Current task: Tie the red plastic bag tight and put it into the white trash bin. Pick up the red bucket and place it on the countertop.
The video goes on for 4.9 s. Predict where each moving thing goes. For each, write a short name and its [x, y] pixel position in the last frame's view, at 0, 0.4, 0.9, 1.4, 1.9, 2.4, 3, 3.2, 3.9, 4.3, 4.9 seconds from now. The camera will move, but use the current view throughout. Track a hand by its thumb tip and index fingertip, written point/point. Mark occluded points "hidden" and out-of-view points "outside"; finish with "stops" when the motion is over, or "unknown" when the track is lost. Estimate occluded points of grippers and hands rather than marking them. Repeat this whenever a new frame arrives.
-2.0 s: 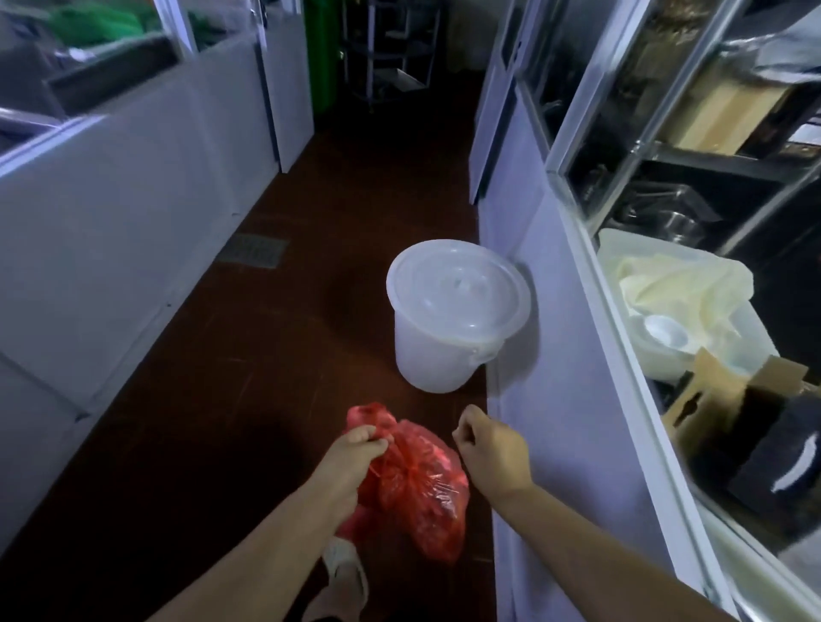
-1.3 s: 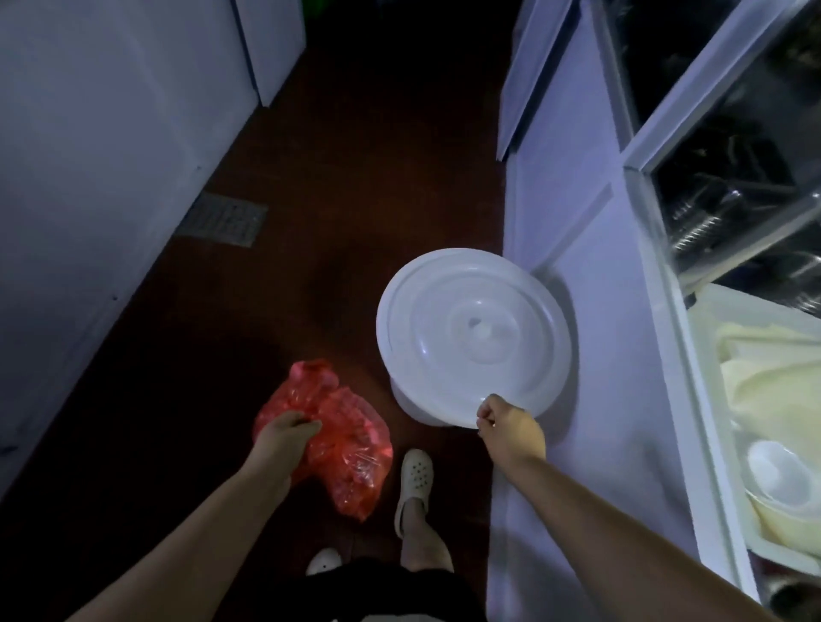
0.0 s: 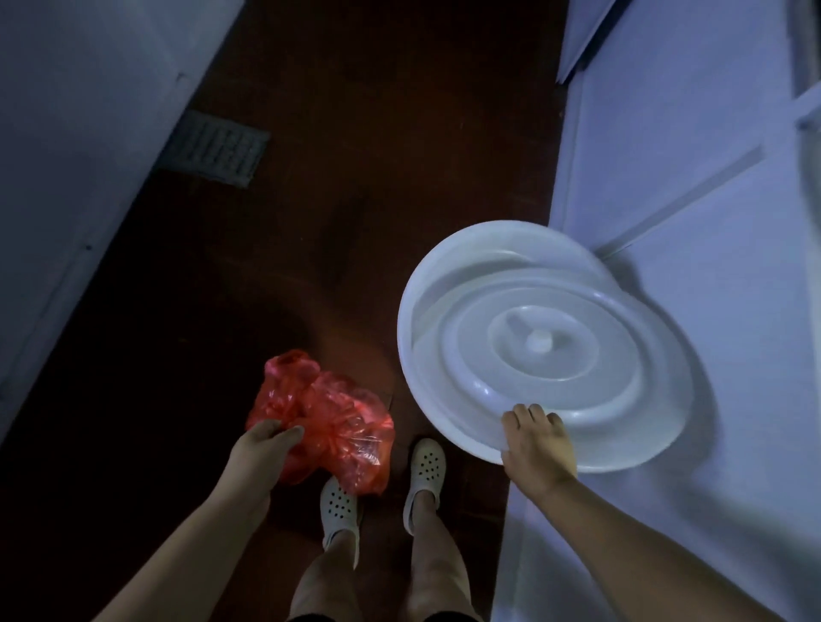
red plastic bag: [325, 423] [319, 447] [694, 330] [614, 319] [526, 343] [572, 344] hidden hidden hidden hidden hidden
white trash bin lid: [549, 363] [554, 337] [703, 203] [688, 196] [652, 218] [604, 250] [541, 368] [524, 368] [523, 332] [521, 337] [527, 348]
left hand: [301, 428]/[302, 425] [296, 362]/[300, 352] [608, 215]/[644, 208] [571, 302]/[580, 296] [496, 352]/[493, 338] [558, 234]/[554, 208] [465, 390]/[486, 373] [435, 411]/[457, 400] [413, 428]/[434, 408] [429, 434]/[447, 420] [398, 407]/[411, 391]
right hand: [523, 467]/[518, 443] [681, 374]/[679, 370] outside outside [791, 228]/[796, 236] [700, 300]/[718, 290] [528, 468]/[543, 440] [491, 476]/[500, 440] [506, 468]/[505, 448] [527, 470]/[520, 453] [529, 454]/[519, 435]

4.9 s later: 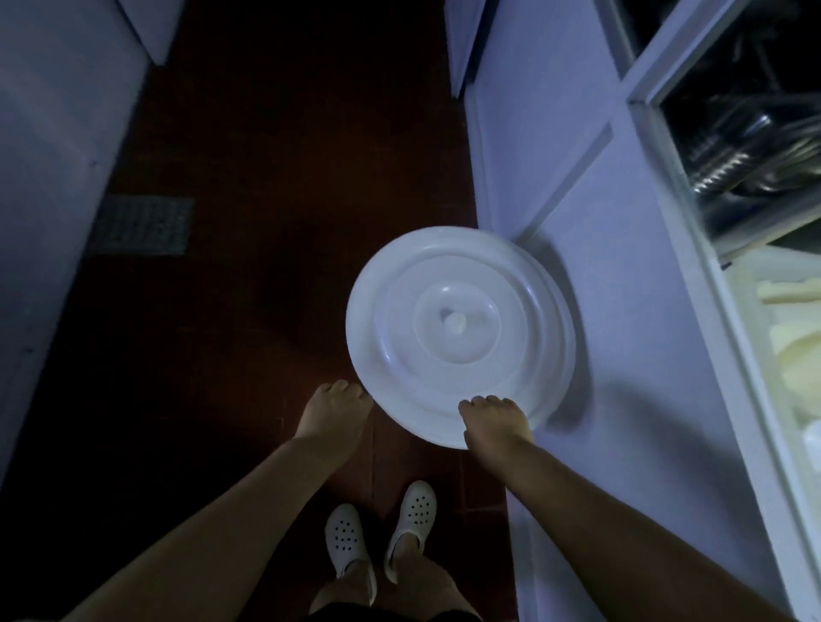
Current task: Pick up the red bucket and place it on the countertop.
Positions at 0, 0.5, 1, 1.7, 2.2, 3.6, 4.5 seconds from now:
left hand: [356, 416]/[366, 399] [135, 517]/[125, 483] outside unknown
right hand: [480, 425]/[469, 411] [277, 405]/[270, 391] outside unknown

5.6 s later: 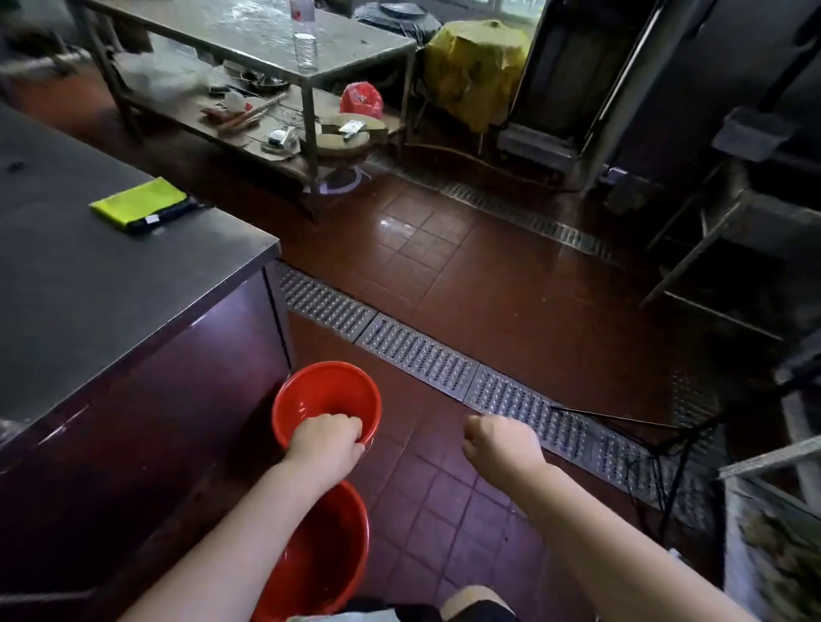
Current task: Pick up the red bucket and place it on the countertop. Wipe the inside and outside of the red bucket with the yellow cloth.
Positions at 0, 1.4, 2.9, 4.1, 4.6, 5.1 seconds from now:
red bucket: [327, 405] [327, 405] [323, 417] [239, 294] [161, 210] [46, 220]
left hand: [363, 437]/[356, 431] [313, 283]/[307, 290] [363, 398]/[371, 411] [355, 289]/[353, 298] [275, 234]/[268, 239] [181, 226]/[164, 242]
right hand: [465, 435]/[471, 435] [346, 226]/[347, 233] [327, 367]/[317, 363] [307, 222]/[294, 206] [260, 164]/[252, 149] [173, 146]/[167, 147]

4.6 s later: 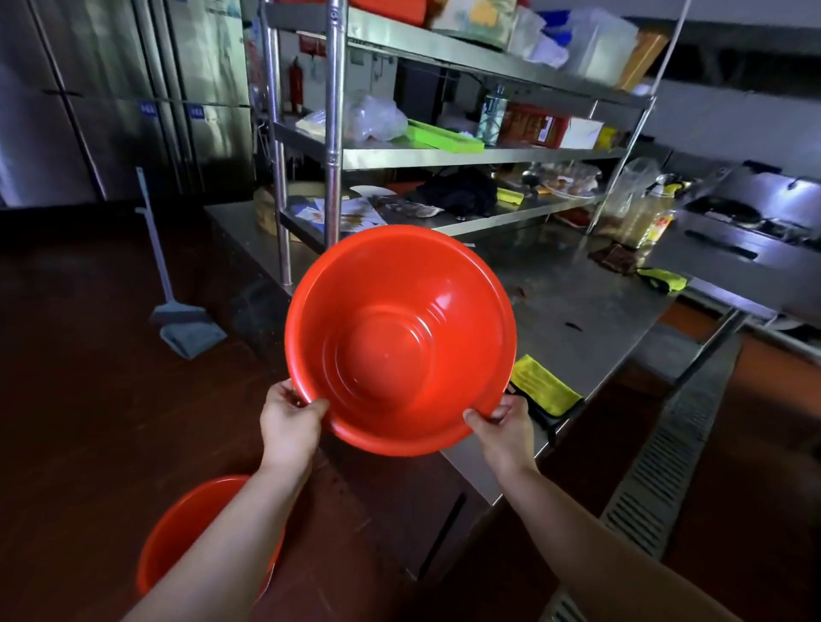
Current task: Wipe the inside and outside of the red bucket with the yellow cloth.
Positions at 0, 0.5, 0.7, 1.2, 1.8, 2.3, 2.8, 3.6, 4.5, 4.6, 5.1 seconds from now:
red bucket: [400, 340] [440, 301] [448, 295] [449, 304] [462, 296] [475, 319] [456, 320] [466, 313] [466, 316] [464, 313] [468, 321]
yellow cloth with black trim: [544, 387] [544, 387] [544, 387] [534, 387] [544, 358] [450, 378] [441, 389] [434, 343] [427, 359] [430, 352] [425, 372]
left hand: [323, 400]/[303, 383] [385, 353]/[367, 343] [402, 345]/[384, 334] [408, 343]/[396, 333] [411, 343]/[402, 335] [403, 359]/[396, 344] [400, 386]/[388, 382] [394, 367]/[386, 363] [388, 347]/[386, 336] [389, 348]/[386, 334] [395, 380]/[390, 381]
right hand: [465, 410]/[491, 403] [522, 362]/[522, 359] [558, 371]/[555, 377] [559, 394]/[569, 386] [553, 344]/[556, 335] [429, 395]/[436, 394] [422, 395]/[419, 374] [412, 346]/[418, 330] [413, 369]/[409, 341] [414, 362]/[410, 337] [406, 381]/[406, 354]

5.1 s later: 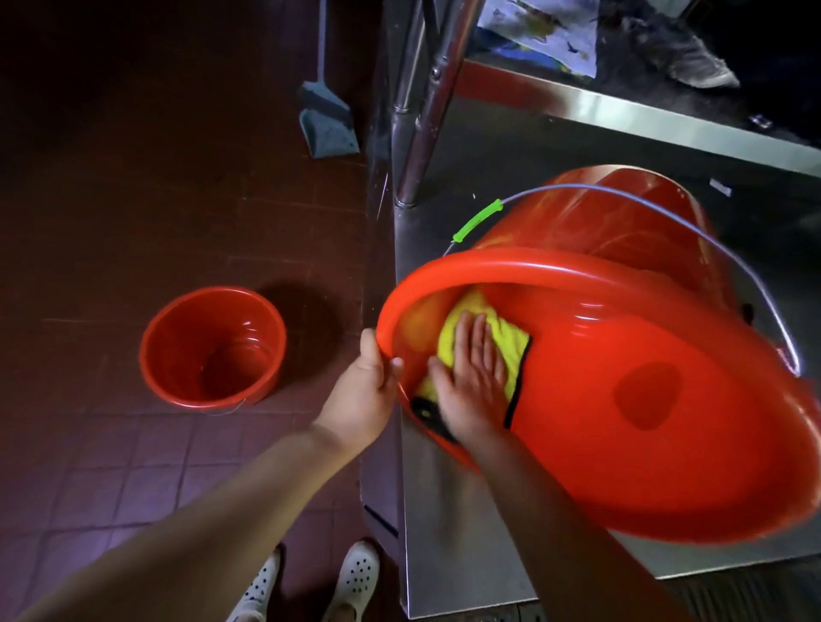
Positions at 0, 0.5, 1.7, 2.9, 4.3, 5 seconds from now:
red bucket: [600, 353] [612, 356] [604, 357] [587, 362] [605, 382] [606, 381]
yellow cloth with black trim: [475, 362] [512, 341] [517, 332] [524, 329] [480, 395] [538, 348]
left hand: [400, 356]/[388, 355] [417, 320]/[415, 314] [401, 326]/[386, 320] [397, 318]/[395, 317] [400, 387]/[400, 374] [392, 344]/[384, 345]
right hand: [430, 359]/[463, 317] [473, 335]/[500, 295] [482, 321]/[501, 289] [491, 323]/[511, 285] [435, 401]/[466, 352] [501, 341]/[519, 307]

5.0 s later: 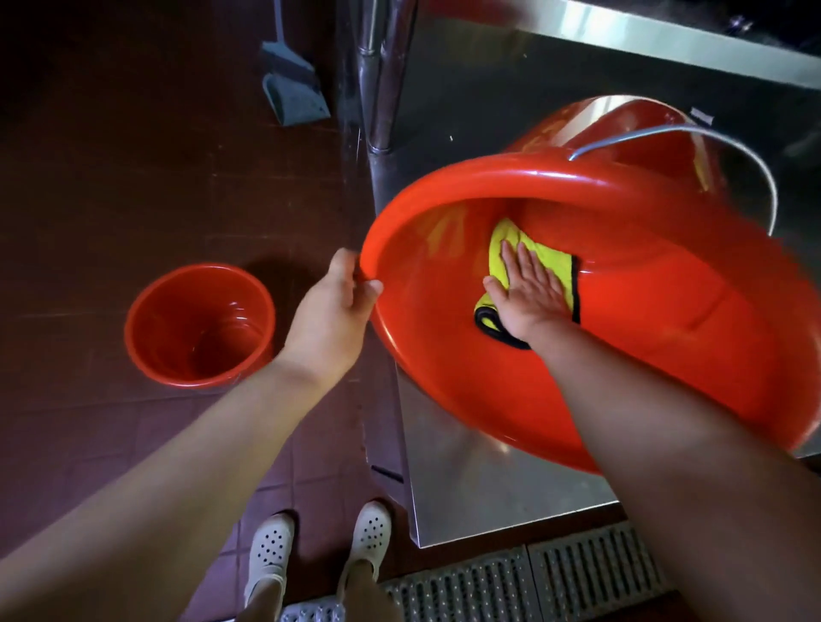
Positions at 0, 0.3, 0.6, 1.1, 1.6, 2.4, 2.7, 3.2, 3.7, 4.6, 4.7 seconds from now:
red bucket: [598, 289] [599, 296] [609, 323] [574, 256] [600, 279] [587, 293] [600, 306] [589, 305] [596, 316] [573, 283] [576, 284]
yellow cloth with black trim: [529, 282] [503, 308] [450, 372] [507, 266] [449, 331] [514, 281] [431, 349] [517, 290] [431, 347] [487, 292] [447, 314]
left hand: [378, 277]/[369, 278] [391, 341]/[398, 323] [382, 334]/[387, 329] [356, 264]/[355, 247] [405, 317]/[397, 314] [393, 328]/[396, 307] [388, 318]/[393, 304] [388, 260]/[383, 243] [371, 311]/[370, 294] [346, 297]/[354, 285] [349, 293]/[358, 283]
right hand: [490, 279]/[507, 243] [463, 305]/[487, 263] [413, 383]/[428, 325] [468, 259]/[488, 228] [417, 320]/[450, 284] [483, 274]/[504, 241] [395, 362]/[425, 303] [485, 280]/[507, 246] [391, 353]/[426, 299] [453, 286]/[475, 248] [411, 310]/[441, 264]

